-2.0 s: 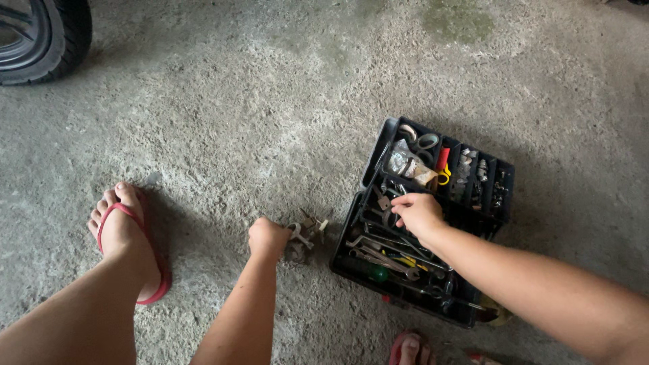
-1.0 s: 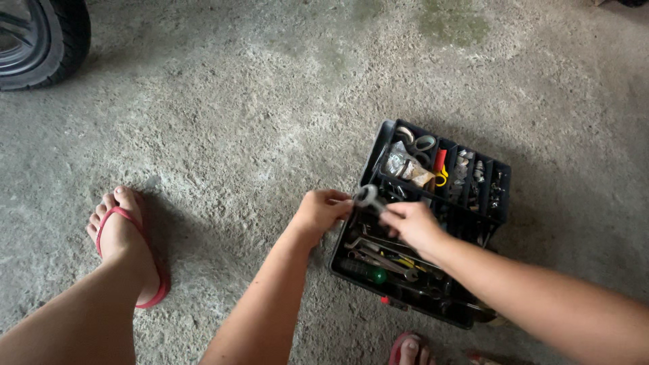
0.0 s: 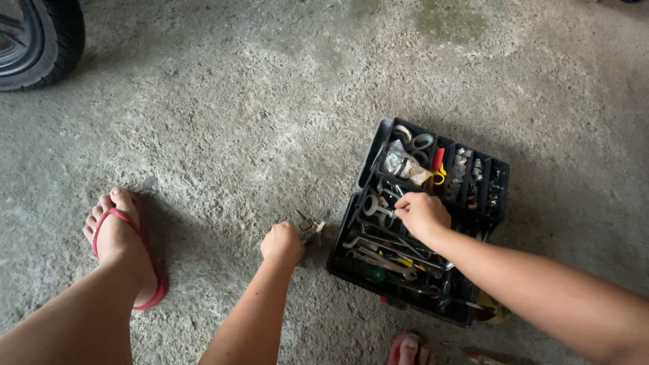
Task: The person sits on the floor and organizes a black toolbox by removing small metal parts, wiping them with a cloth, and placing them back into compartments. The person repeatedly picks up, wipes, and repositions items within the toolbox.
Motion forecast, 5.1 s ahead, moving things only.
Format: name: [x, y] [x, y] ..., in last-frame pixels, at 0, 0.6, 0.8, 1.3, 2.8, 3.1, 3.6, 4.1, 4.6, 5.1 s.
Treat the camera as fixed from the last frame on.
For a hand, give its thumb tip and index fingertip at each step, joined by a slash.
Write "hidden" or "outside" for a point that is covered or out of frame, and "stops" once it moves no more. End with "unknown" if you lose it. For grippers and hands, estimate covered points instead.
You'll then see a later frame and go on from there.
gray metal ring clamp: [306, 234] [312, 232] [332, 220] [393, 208] [400, 214] [402, 211] [398, 205] stops
small silver metal fitting: hidden [306, 247] [306, 247] [306, 247] hidden hidden hidden [319, 218] [384, 202] [383, 201]
left hand: [298, 246]/[289, 236] [313, 217]/[313, 219] [332, 205]/[333, 206] [377, 203]/[369, 200] [290, 241]/[290, 240] [290, 239]/[290, 240] [296, 244]/[291, 239] [320, 220]/[317, 222] [346, 210]/[347, 205] [299, 222]/[300, 216]
right hand: [397, 212]/[399, 207] [383, 218]/[378, 212] [366, 222]/[357, 214] [398, 203]/[394, 202] [406, 208]/[403, 205] [413, 203]/[410, 199] [402, 222]/[399, 211] [391, 219]/[387, 212] [382, 211]/[379, 214] [390, 206]/[388, 210]

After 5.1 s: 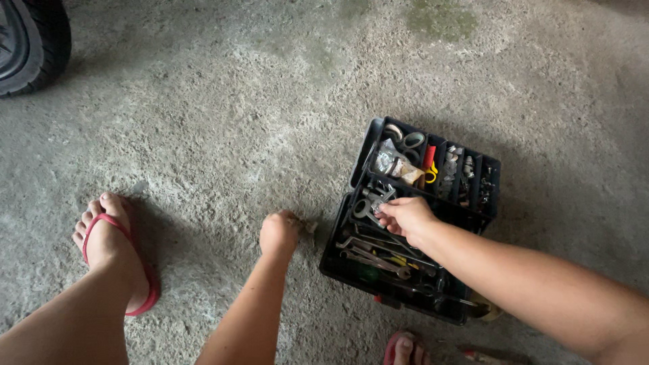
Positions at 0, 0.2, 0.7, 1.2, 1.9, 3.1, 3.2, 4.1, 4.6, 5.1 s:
small metal part with cream plastic tip: [309, 226] [309, 226] [309, 226] [309, 226] [309, 226] [321, 229] [320, 230] [399, 206] [391, 218] hidden
long translucent white plastic case: [412, 226] [412, 226] [412, 226] [412, 226] [412, 226] [412, 226] [412, 226] [412, 226] [412, 226] [423, 210]
left hand: [292, 224]/[293, 217] [294, 224]/[300, 216] [292, 222]/[293, 221] [289, 227]/[291, 222] [294, 229]/[287, 222] [322, 232]/[314, 226] [320, 230]/[312, 227] [394, 213]/[390, 206] [386, 215]/[387, 214] [396, 223]/[397, 216]
right hand: [382, 206]/[381, 209] [386, 202]/[383, 202] [386, 211]/[381, 208] [384, 204]/[379, 201] [387, 206]/[384, 203] [398, 209]/[394, 209] [401, 209]/[397, 208] [470, 213]/[463, 211] [429, 231]/[426, 224] [421, 226]/[420, 227]

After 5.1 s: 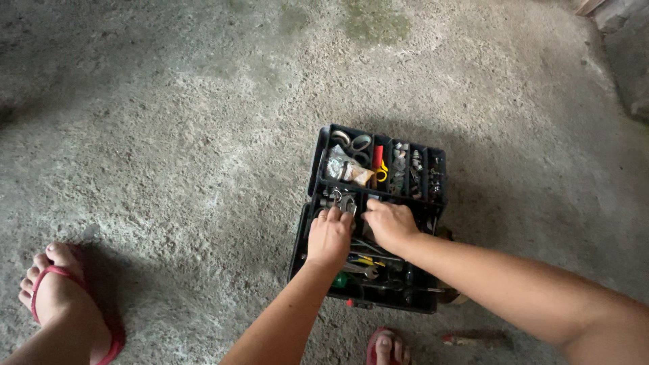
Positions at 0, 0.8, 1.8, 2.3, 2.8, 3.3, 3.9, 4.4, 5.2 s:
long translucent white plastic case: [372, 207] [375, 204] [379, 207] [413, 245] [357, 254] [325, 223] [335, 227] stops
tan cloth rag: [449, 287] [449, 287] [449, 287] [449, 287] [444, 258] [487, 252] [367, 233] [367, 228] [370, 237]
left hand: [347, 224]/[347, 217] [352, 225]/[347, 225] [340, 232]/[337, 228] [404, 266]/[399, 222] [380, 255]/[368, 262] [346, 235]/[330, 235] [338, 237]/[327, 226] [332, 238]/[326, 225] [330, 235]/[323, 226]
right hand: [371, 222]/[370, 224] [375, 215]/[376, 215] [378, 228]/[378, 214] [426, 235]/[422, 232] [461, 259]/[450, 248] [507, 246]/[497, 237] [373, 223]/[384, 208] [359, 216]/[368, 204] [369, 227]/[368, 224]

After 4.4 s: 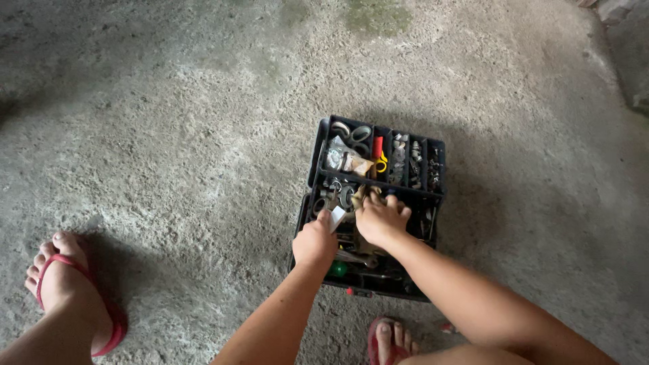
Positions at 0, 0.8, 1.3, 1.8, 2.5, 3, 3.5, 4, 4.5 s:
long translucent white plastic case: [336, 219] [334, 217] [333, 216] [334, 216] [335, 218] [335, 218] [334, 216] [334, 221] [358, 211]
tan cloth rag: [367, 221] [367, 230] [365, 236] [357, 225] [374, 225] [369, 205] [365, 226] [409, 226] [577, 239]
left hand: [332, 230]/[326, 217] [330, 228]/[324, 219] [329, 227]/[322, 218] [330, 229]/[322, 221] [329, 230]/[323, 221] [325, 230]/[323, 219] [330, 227]/[322, 222] [344, 235]/[328, 217] [365, 221]/[349, 204]
right hand: [360, 209]/[369, 197] [370, 220]/[368, 217] [362, 232]/[367, 217] [364, 215]/[368, 202] [387, 207]/[389, 204] [369, 213]/[367, 190] [375, 230]/[366, 228] [422, 199]/[411, 194] [585, 224]/[563, 210]

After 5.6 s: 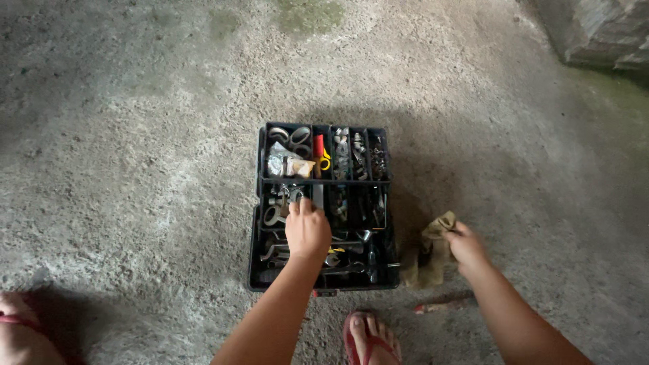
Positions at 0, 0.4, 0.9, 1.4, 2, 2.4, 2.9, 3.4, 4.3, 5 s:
tan cloth rag: [430, 253] [414, 246] [414, 246] [414, 246] [436, 255] [461, 246] stops
small metal bit: hidden hidden [344, 207] [350, 205] [451, 226] hidden hidden hidden hidden hidden
dark bit with silver tip: hidden hidden [342, 221] [342, 221] [342, 221] [342, 221] [343, 222] [386, 199] hidden hidden
left hand: [320, 217]/[319, 216] [329, 239]/[323, 222] [331, 263]/[322, 229] [326, 267]/[323, 230] [326, 265]/[320, 229] [326, 265]/[322, 229] [328, 268]/[322, 230] [328, 265]/[321, 229] [325, 271]/[320, 231] [327, 270]/[320, 230]
right hand: [443, 232]/[441, 222] [426, 210]/[427, 203] [352, 217]/[350, 207] [360, 204]/[363, 201] [448, 225]/[448, 226] [422, 239]/[429, 233] [343, 227]/[348, 221] [390, 209]/[394, 206] [353, 211]/[353, 203] [354, 202]/[357, 199]

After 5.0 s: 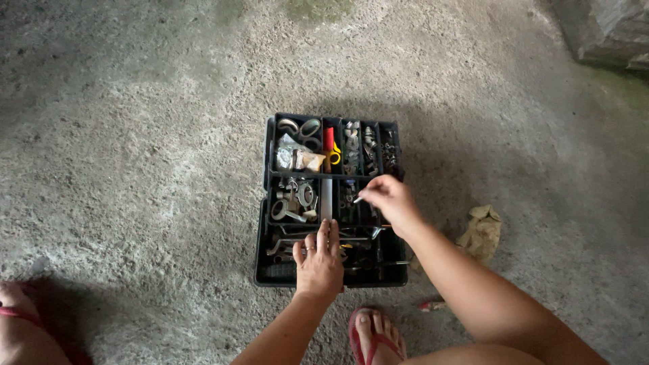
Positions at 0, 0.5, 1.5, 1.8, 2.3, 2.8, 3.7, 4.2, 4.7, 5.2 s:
shiny metal socket: hidden hidden [346, 192] [371, 192] [422, 230] hidden hidden hidden [412, 235] [412, 235]
right hand: [365, 193]/[367, 190] [345, 206]/[348, 193] [351, 198]/[356, 194] [374, 196]/[376, 192] [422, 232]/[427, 234] [383, 198]/[384, 192] [366, 189]/[363, 189] [345, 197]/[347, 192] [423, 218]/[431, 211] [404, 202]/[405, 198]

